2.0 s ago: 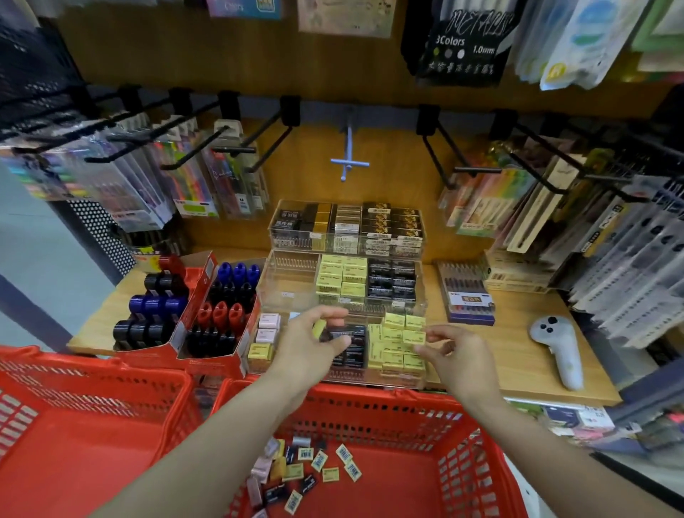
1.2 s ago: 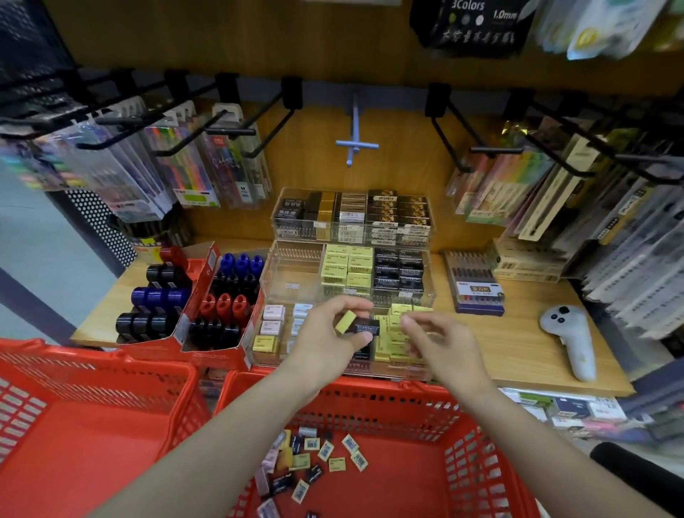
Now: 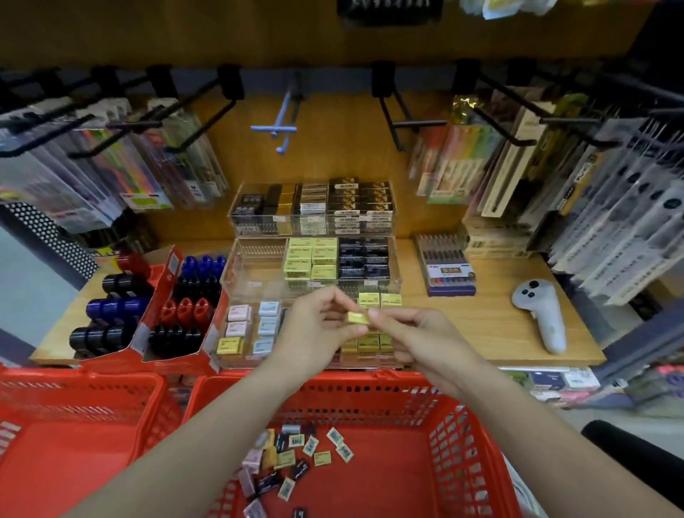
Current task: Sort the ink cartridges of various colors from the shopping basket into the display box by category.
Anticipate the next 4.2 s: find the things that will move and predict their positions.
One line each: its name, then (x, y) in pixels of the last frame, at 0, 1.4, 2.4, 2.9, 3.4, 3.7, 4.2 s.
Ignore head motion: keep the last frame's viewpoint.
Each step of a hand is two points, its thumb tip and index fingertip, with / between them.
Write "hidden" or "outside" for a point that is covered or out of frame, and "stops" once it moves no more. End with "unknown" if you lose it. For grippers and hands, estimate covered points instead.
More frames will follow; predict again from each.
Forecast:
small black cartridge box: hidden hidden (418, 306) (298, 315) (282, 319) (316, 320) (287, 335)
left hand: (368, 329)/(358, 313) (356, 350)/(348, 298) (359, 334)/(342, 300) (294, 325)/(295, 311) (292, 325)/(291, 309) (330, 322)/(330, 310) (298, 344)/(297, 334)
right hand: (367, 308)/(361, 311) (390, 315)/(394, 296) (399, 314)/(412, 285) (302, 323)/(308, 313) (349, 308)/(336, 307) (377, 334)/(378, 328) (371, 344)/(373, 336)

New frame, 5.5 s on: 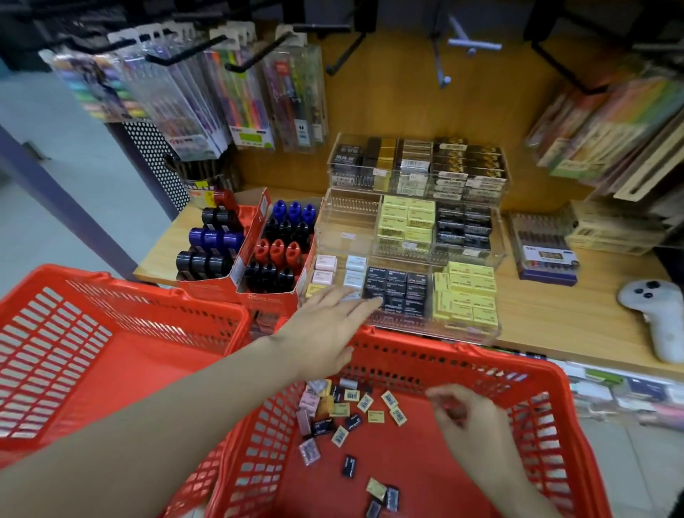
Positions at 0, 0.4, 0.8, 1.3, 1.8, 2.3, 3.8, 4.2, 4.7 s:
handful of yellow cartridge boxes: hidden hidden hidden hidden (343, 444) (313, 450) (327, 456) (335, 462) (393, 425)
small yellow cartridge box: (376, 488) (376, 488) (376, 488) (376, 488) (376, 488) (376, 488) (376, 488) (383, 465) (438, 390)
small black cartridge box: (373, 509) (373, 509) (373, 509) (373, 509) (373, 509) (373, 509) (373, 509) (389, 476) (455, 405)
left hand: (352, 341)/(380, 290) (365, 330)/(381, 288) (341, 425)/(347, 390) (332, 445)/(350, 413) (329, 400)/(357, 403) (321, 420)/(323, 421) (335, 435)/(333, 429) (348, 437)/(349, 431) (428, 375)/(419, 390)
right hand: (433, 409)/(421, 400) (452, 427)/(443, 419) (411, 438)/(414, 411) (367, 430)/(372, 402) (332, 459)/(329, 430) (346, 449)/(344, 409) outside/(375, 469) (379, 486)/(375, 461) (424, 417)/(416, 378)

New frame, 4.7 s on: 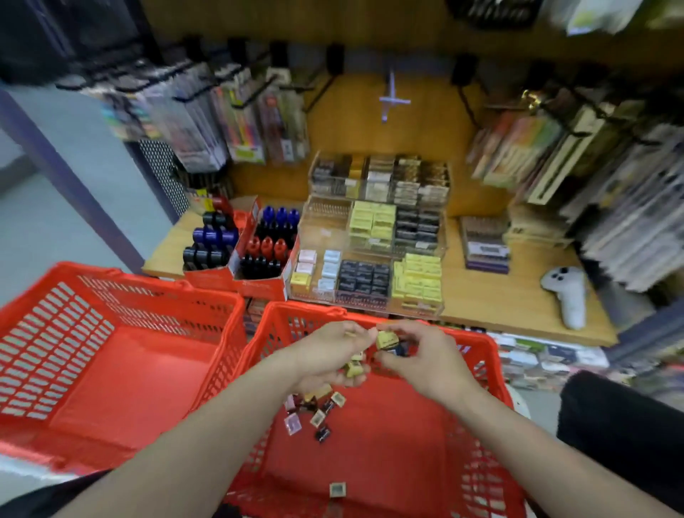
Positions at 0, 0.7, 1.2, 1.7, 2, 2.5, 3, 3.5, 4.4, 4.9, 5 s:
handful of yellow cartridge boxes: (355, 366) (394, 287) (417, 299) (411, 293) (404, 300) (393, 298) (384, 296) (385, 293) (384, 284) (390, 274) (386, 293)
small yellow cartridge box: (387, 340) (408, 247) (439, 248) (441, 258) (455, 260) (430, 285) (417, 281) hidden hidden hidden hidden
small black cartridge box: (399, 349) (480, 269) (470, 271) (490, 268) (491, 275) (450, 292) hidden hidden (453, 282) (457, 289) (472, 287)
left hand: (379, 329)/(375, 342) (409, 248)/(421, 265) (441, 250)/(451, 261) (435, 248)/(440, 265) (423, 257)/(426, 260) (396, 295)/(401, 266) (400, 290)/(396, 258) (400, 286)/(387, 266) (410, 286)/(408, 270) (411, 296)/(416, 267) (402, 285)/(402, 271)
right hand: (378, 360)/(372, 333) (457, 239)/(449, 252) (443, 237)/(436, 236) (439, 268)/(447, 252) (454, 268)/(458, 252) (430, 290)/(435, 275) (416, 282)/(425, 272) (451, 265)/(449, 277) (408, 272)/(402, 264) (423, 285)/(424, 271) (441, 279)/(443, 266)

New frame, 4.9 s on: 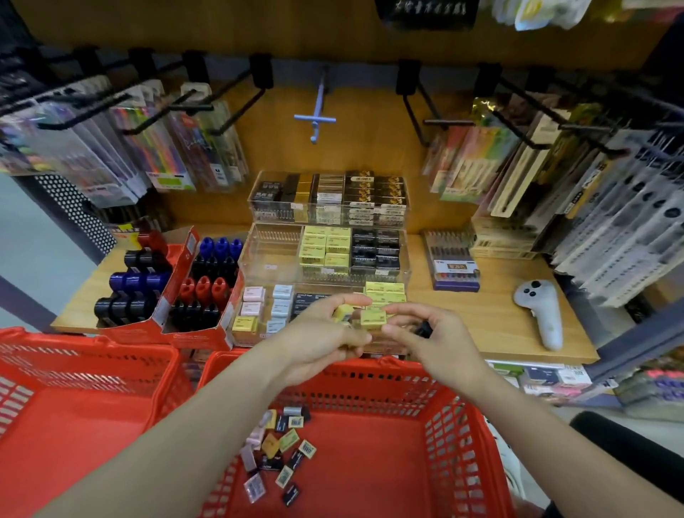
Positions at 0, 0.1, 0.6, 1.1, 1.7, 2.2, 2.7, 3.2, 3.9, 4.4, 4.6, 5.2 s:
handful of yellow cartridge boxes: (344, 315) (343, 336) (329, 335) (341, 320) hidden hidden hidden (352, 335) (341, 316) (336, 316) stops
small black cartridge box: (422, 330) (440, 322) (438, 328) (444, 324) hidden hidden hidden (401, 358) hidden hidden hidden hidden
left hand: (370, 341)/(374, 304) (360, 327)/(360, 308) (338, 319)/(346, 318) (357, 324)/(348, 306) (351, 325)/(341, 302) (357, 328)/(349, 313) (350, 317)/(352, 310) (366, 319)/(379, 302) (357, 323)/(352, 307) (345, 324)/(347, 306) (347, 318)/(346, 304) (346, 315)/(345, 304)
right hand: (384, 326)/(383, 309) (405, 313)/(406, 298) (405, 318)/(408, 302) (408, 307)/(413, 303) (393, 319)/(404, 320) (375, 317)/(391, 312) (375, 322)/(388, 310) (349, 351)/(356, 337) (417, 323)/(416, 310) (405, 334)/(405, 328) (397, 334)/(403, 329) (395, 333)/(404, 322)

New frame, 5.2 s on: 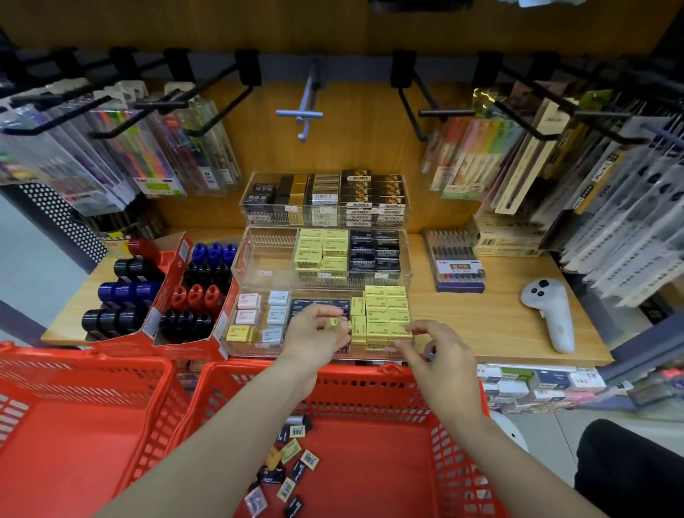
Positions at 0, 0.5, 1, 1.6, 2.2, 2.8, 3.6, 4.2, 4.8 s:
handful of yellow cartridge boxes: (332, 323) (385, 285) (383, 290) (377, 287) hidden hidden hidden hidden hidden
small black cartridge box: hidden (413, 323) (425, 304) (397, 321) (347, 352) (266, 323) (317, 326) hidden hidden
small black cartridge box: hidden hidden hidden hidden hidden (354, 376) (380, 304) (351, 308) (331, 318)
left hand: (344, 322)/(343, 311) (382, 292)/(382, 278) (363, 287)/(364, 281) (369, 342)/(358, 292) (343, 402)/(337, 328) (273, 330)/(269, 319) (328, 336)/(324, 316) (337, 295)/(339, 300) (336, 319)/(333, 315)
right hand: (397, 339)/(406, 328) (386, 281)/(378, 292) (384, 298)/(390, 281) (379, 290)/(387, 285) (348, 367)/(327, 331) (351, 385)/(328, 350) (371, 308)/(375, 290) (346, 321)/(361, 287) (408, 321)/(400, 311)

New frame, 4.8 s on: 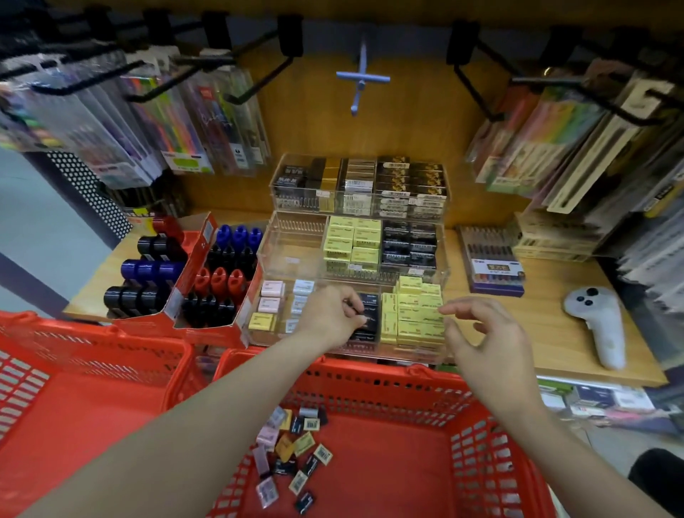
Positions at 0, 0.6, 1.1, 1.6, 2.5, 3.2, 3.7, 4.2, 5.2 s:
small black cartridge box: (358, 313) (354, 320) (359, 318) (345, 318) hidden hidden hidden hidden hidden
yellow cartridge box with barcode: hidden hidden hidden hidden outside (308, 517) hidden hidden hidden
yellow cartridge box with barcode: (323, 454) (323, 454) (323, 454) (323, 454) (323, 454) (323, 454) (318, 448) (334, 481) hidden
small black cartridge box: (310, 465) (310, 465) (310, 465) (310, 465) (310, 465) (310, 465) (310, 465) (316, 480) hidden
left hand: (364, 315)/(361, 310) (363, 329)/(364, 310) (365, 327)/(363, 304) (360, 335)/(354, 308) (280, 445)/(287, 436) (275, 499)/(281, 504) (271, 494)/(279, 493) (272, 492)/(274, 496) (279, 495)/(282, 477)
right hand: (446, 323)/(438, 312) (419, 345)/(414, 322) (419, 345)/(414, 323) (420, 344)/(415, 323) (372, 460)/(361, 441) outside/(308, 515) (305, 511)/(307, 453) (322, 492)/(323, 469) (293, 515)/(302, 475)

